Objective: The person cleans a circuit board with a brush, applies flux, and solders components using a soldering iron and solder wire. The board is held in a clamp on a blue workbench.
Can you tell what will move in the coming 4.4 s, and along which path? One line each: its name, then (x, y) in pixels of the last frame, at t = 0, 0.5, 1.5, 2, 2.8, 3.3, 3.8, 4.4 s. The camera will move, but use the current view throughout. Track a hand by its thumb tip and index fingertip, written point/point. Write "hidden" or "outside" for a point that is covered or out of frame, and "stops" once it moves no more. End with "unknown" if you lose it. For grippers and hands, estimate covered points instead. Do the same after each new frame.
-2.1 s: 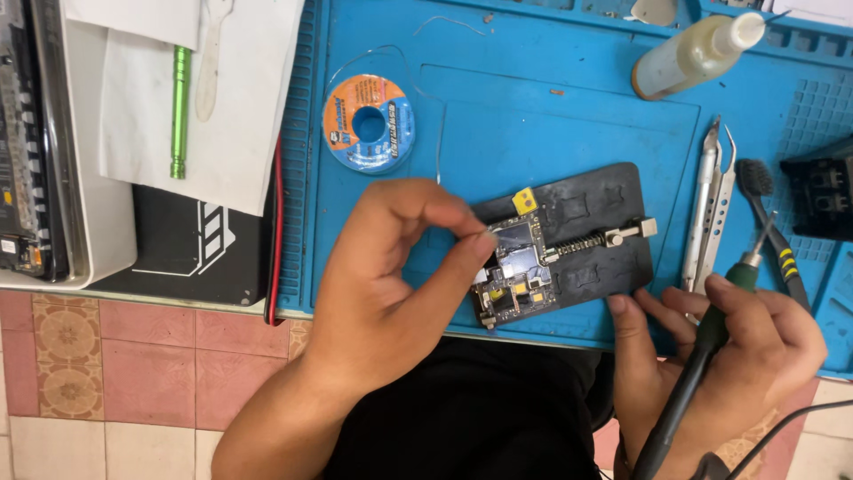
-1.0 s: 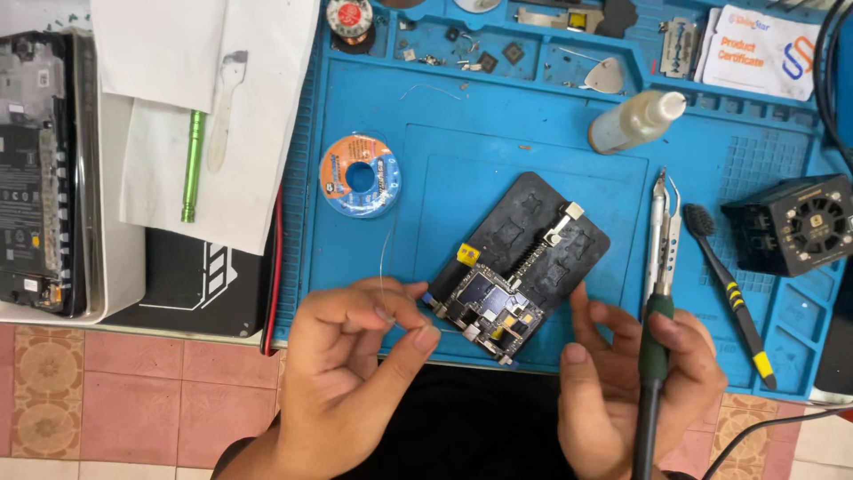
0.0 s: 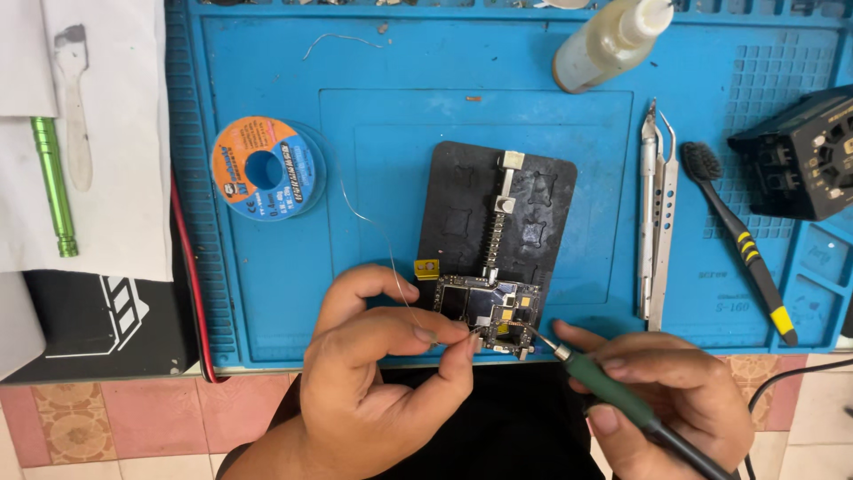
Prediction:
green-handled soldering iron: (626, 401) (612, 398) (607, 396) (609, 397) (611, 398) (607, 399) (712, 424) outside
thin solder wire strand: (396, 273) (400, 272) (403, 270) (405, 271) (391, 274) (392, 276) (396, 270) (359, 260)
left hand: (470, 338)/(412, 328) (475, 334)/(415, 323) (478, 326)/(435, 327) (479, 329)/(444, 333) (467, 336)/(419, 344) (468, 334)/(425, 344) (467, 332)/(421, 339) (443, 310)/(396, 313)
right hand: (603, 392)/(624, 371) (582, 389)/(602, 362) (574, 387)/(591, 361) (579, 386)/(595, 363) (577, 387)/(597, 363) (570, 390)/(589, 361) (694, 402)/(707, 381) outside

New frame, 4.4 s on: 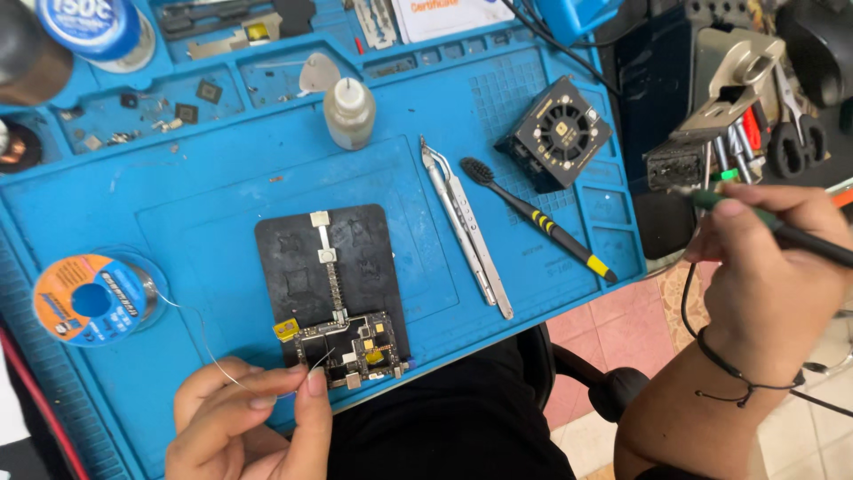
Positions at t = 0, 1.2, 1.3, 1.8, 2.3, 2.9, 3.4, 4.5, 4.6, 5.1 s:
green-handled soldering iron: (766, 224) (476, 395) (473, 394) (468, 398) (472, 399) (472, 400) (475, 400) (464, 399) (463, 399) (471, 394)
thin solder wire strand: (213, 360) (226, 357) (225, 358) (225, 357) (225, 358) (226, 359) (225, 359) (252, 327) stops
left hand: (323, 373)/(258, 396) (320, 380)/(264, 415) (320, 379)/(264, 413) (320, 376)/(265, 413) (318, 377)/(267, 412) (320, 377)/(265, 412) (322, 377)/(271, 412) (341, 370)/(303, 375) (340, 368)/(302, 366) (338, 365)/(295, 341)
right hand: (737, 228)/(741, 224) (435, 390)/(446, 361) (434, 388)/(442, 360) (429, 389)/(429, 372) (431, 392)/(435, 371) (435, 390)/(437, 373) (435, 394)/(436, 374) (422, 396)/(420, 372) (422, 393)/(420, 370) (428, 392)/(429, 362)

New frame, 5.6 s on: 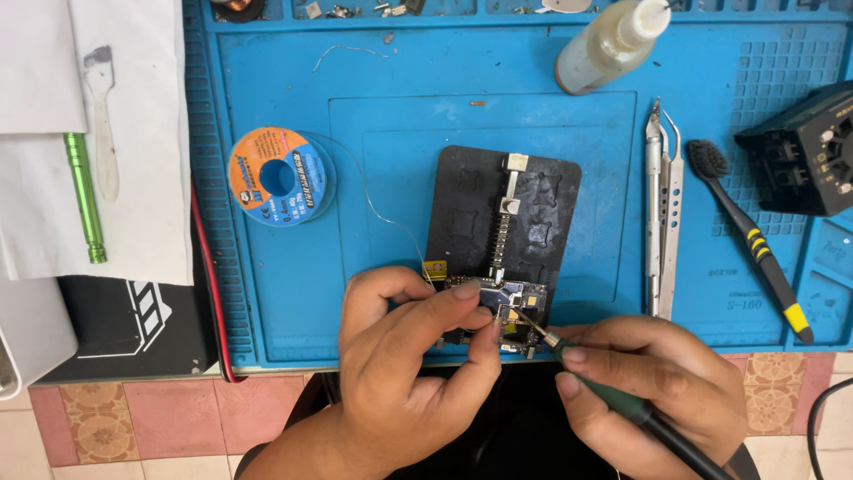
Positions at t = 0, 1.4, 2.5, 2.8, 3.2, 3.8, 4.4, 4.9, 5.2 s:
green-handled soldering iron: (622, 403) (624, 404) (686, 371) (681, 364) (708, 335) (703, 420) (640, 412) (657, 398) (655, 397)
black clamp holder with circuit board: (501, 248) (501, 248) (493, 254) (487, 252) (484, 250) (486, 242) stops
thin solder wire strand: (417, 247) (418, 250) (364, 274) (368, 290) (381, 318) (415, 313) (410, 299) (404, 280) (405, 281)
left hand: (488, 323)/(473, 287) (489, 325)/(475, 298) (437, 353)/(391, 308) (440, 376)/(387, 333) (458, 420)/(415, 390) (503, 418)/(469, 424) (501, 394)/(455, 397) (478, 354)/(422, 355) (485, 353)/(426, 356)
right hand: (559, 378)/(580, 353) (563, 379)/(580, 358) (667, 361)/(668, 323) (665, 353)/(660, 318) (695, 323)/(678, 286) (603, 378)/(668, 350) (552, 392)/(594, 367) (599, 379)/(631, 357) (598, 377)/(627, 353)

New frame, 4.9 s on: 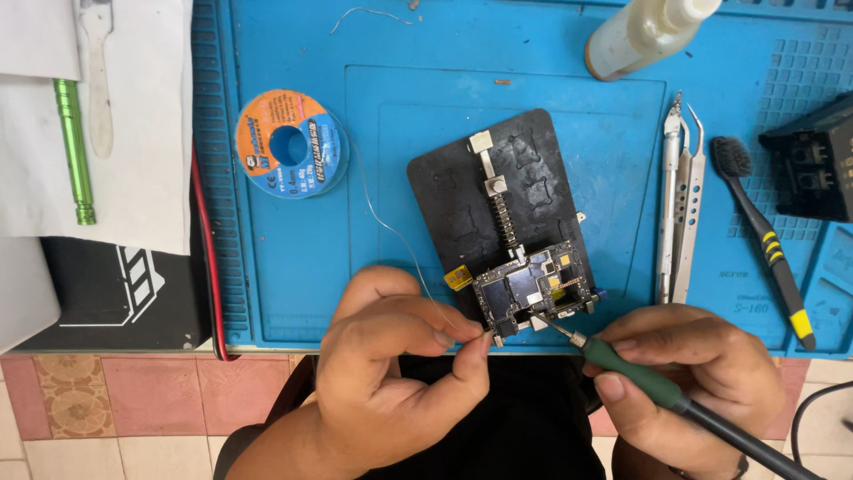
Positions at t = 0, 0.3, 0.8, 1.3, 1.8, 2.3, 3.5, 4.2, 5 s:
green-handled soldering iron: (662, 392) (661, 391) (660, 388) (660, 387) (659, 385) (659, 385) (656, 385) (653, 387) (689, 384)
left hand: (485, 339)/(431, 336) (493, 338)/(435, 338) (493, 335)/(441, 338) (500, 332)/(449, 337) (505, 332)/(459, 339) (507, 332)/(461, 343) (508, 330)/(472, 350) (510, 332)/(474, 352) (484, 324)/(445, 340)
right hand: (603, 371)/(638, 350) (603, 369)/(634, 346) (601, 367)/(632, 346) (599, 366)/(631, 345) (598, 364)/(628, 341) (593, 364)/(625, 343) (596, 358)/(626, 338) (592, 368)/(623, 342) (653, 371)/(679, 338)

